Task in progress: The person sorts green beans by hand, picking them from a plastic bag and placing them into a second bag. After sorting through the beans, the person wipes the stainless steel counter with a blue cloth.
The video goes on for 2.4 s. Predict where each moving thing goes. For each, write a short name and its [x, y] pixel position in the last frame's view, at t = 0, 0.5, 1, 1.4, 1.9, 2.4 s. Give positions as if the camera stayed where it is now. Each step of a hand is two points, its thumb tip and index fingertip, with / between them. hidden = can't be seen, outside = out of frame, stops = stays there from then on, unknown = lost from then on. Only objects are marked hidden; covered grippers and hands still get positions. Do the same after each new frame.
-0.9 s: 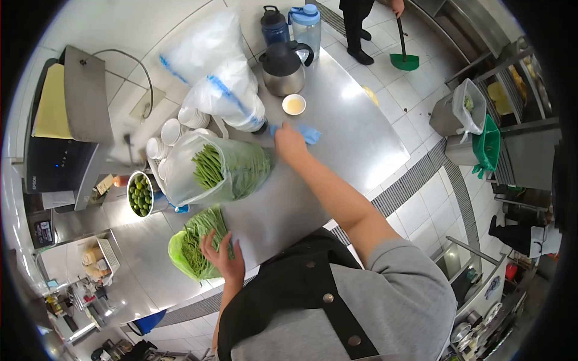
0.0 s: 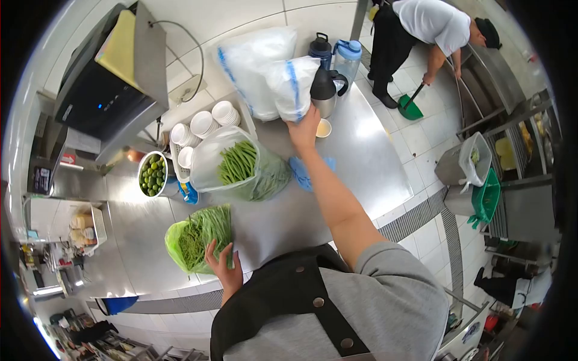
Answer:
blue cloth: [309, 171] [312, 168] [309, 177] [308, 184] stops
small white cup of yellowish liquid: [322, 128] [322, 128] [322, 128] [322, 128] [320, 126] [355, 130]
left hand: [235, 255]/[231, 246] [216, 252]/[212, 244] [218, 274]/[214, 267] [213, 259]/[211, 251] [236, 242]/[234, 233] [260, 232]/[263, 222]
right hand: [287, 120]/[308, 99] [303, 180]/[299, 171] [273, 146]/[263, 137] [302, 173]/[306, 159] [311, 134]/[335, 117] [348, 135]/[373, 120]

